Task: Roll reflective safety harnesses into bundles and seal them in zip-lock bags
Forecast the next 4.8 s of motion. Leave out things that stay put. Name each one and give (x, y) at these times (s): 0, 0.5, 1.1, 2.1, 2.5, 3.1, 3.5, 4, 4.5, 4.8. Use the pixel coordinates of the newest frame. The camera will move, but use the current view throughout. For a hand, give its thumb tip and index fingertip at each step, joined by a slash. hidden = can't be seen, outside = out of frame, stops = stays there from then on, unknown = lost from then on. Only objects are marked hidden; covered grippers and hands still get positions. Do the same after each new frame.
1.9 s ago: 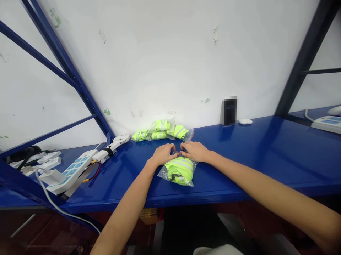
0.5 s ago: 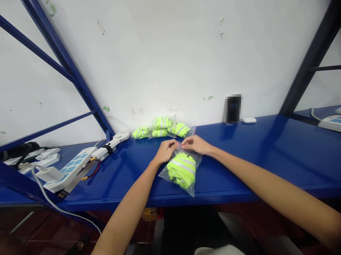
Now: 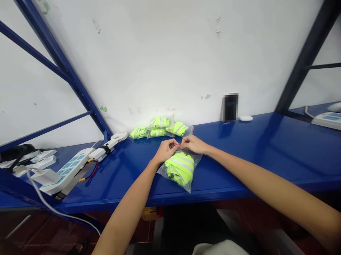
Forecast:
rolled neon safety harness: (180, 168) (179, 168) (179, 166) (177, 161) (178, 163) (179, 165) (180, 166) (181, 165) (179, 159) (179, 159)
clear zip-lock bag: (180, 169) (180, 167) (179, 164) (177, 161) (178, 162) (179, 164) (180, 164) (180, 163) (179, 157) (179, 157)
left hand: (180, 146)/(179, 148) (178, 144)/(176, 147) (175, 142)/(174, 144) (175, 145)/(174, 145) (176, 145)/(175, 146) (180, 147)/(179, 147) (182, 146)/(181, 146) (173, 146)/(170, 149) (169, 140)/(169, 142) (166, 138)/(167, 139)
right hand: (180, 147)/(183, 149) (192, 149)/(199, 151) (195, 146)/(198, 150) (185, 144)/(185, 145) (185, 144)/(185, 146) (181, 145)/(182, 147) (181, 147)/(183, 149) (188, 144)/(190, 148) (189, 138)/(188, 138) (188, 140)/(184, 137)

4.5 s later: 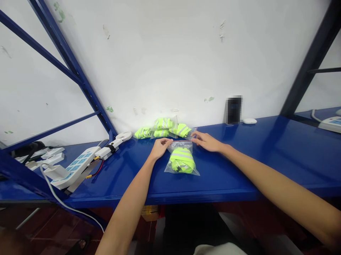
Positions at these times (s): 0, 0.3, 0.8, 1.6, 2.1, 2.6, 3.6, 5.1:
rolled neon safety harness: (182, 160) (182, 160) (179, 160) (175, 145) (171, 145) stops
clear zip-lock bag: (182, 158) (182, 158) (178, 159) (179, 146) (174, 146) stops
left hand: (173, 141)/(173, 142) (169, 139)/(171, 140) (174, 146)/(175, 141) (156, 133)/(160, 136) (184, 145)/(185, 147) (185, 146)/(182, 150) (184, 144)/(183, 149) (180, 140)/(182, 145)
right hand: (193, 140)/(191, 139) (191, 142)/(187, 139) (188, 144)/(186, 146) (190, 137)/(191, 141) (187, 142)/(185, 147) (185, 143)/(184, 149) (183, 143)/(183, 149) (184, 143)/(186, 147)

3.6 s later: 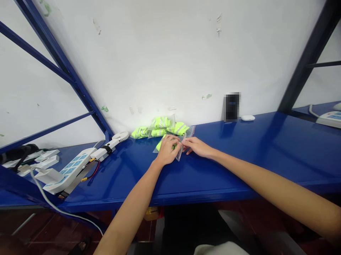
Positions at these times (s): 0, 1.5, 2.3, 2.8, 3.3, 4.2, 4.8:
rolled neon safety harness: (166, 145) (167, 145) (172, 145) (176, 144) (174, 141) (179, 140) (182, 141)
clear zip-lock bag: (170, 147) (170, 146) (175, 145) (179, 145) (177, 142) (177, 140) (174, 141)
left hand: (182, 143)/(180, 148) (178, 140)/(179, 145) (159, 133)/(163, 136) (168, 138)/(165, 147) (167, 136)/(166, 137) (167, 137)/(165, 135) (161, 133)/(160, 135)
right hand: (181, 142)/(181, 148) (182, 142)/(184, 146) (185, 139)/(189, 138) (187, 139)/(195, 144) (186, 142)/(189, 146) (183, 143)/(182, 138) (185, 142)/(184, 136)

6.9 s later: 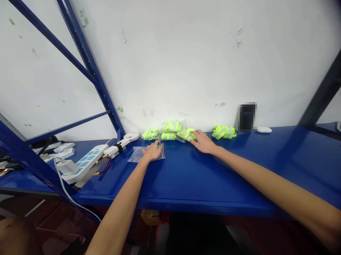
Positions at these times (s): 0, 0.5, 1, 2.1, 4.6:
rolled neon safety harness: (172, 127) (170, 127) (182, 153) (183, 149) (195, 148)
clear zip-lock bag: (174, 127) (171, 127) (185, 153) (188, 150) (196, 148)
left hand: (161, 146)/(160, 144) (161, 149)/(150, 145) (156, 148)/(146, 143) (203, 150)/(194, 148) (208, 154)/(212, 145)
right hand: (190, 139)/(189, 133) (178, 123)/(180, 125) (195, 146)/(198, 149) (200, 140)/(203, 147) (196, 148)/(192, 144)

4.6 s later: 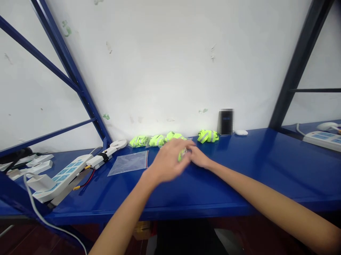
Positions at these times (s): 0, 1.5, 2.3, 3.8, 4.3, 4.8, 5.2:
rolled neon safety harness: (180, 154) (176, 148) (179, 148) (179, 154) (213, 141) (208, 138) (206, 138)
clear zip-lock bag: (181, 154) (174, 150) (174, 148) (172, 154) (127, 147) (132, 159) (136, 160)
left hand: (187, 160)/(192, 151) (157, 141)/(156, 140) (153, 142)/(158, 146) (155, 144)/(158, 145) (100, 139)/(105, 143) (118, 155)/(118, 151) (131, 155)/(130, 152)
right hand: (182, 154)/(179, 150) (182, 151)/(181, 145) (185, 150)/(182, 145) (183, 154)/(183, 151) (214, 140)/(212, 139) (210, 139)/(217, 135) (209, 139)/(213, 132)

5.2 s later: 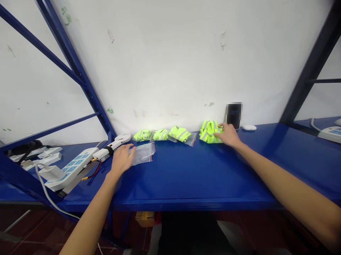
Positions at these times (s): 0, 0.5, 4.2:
neon harness in zip-lock bag: (181, 134) (181, 134) (175, 150)
left hand: (135, 149)/(134, 146) (146, 158)/(141, 150) (192, 150)/(195, 154)
right hand: (214, 133)/(219, 127) (184, 146)/(180, 139) (190, 144)/(192, 151)

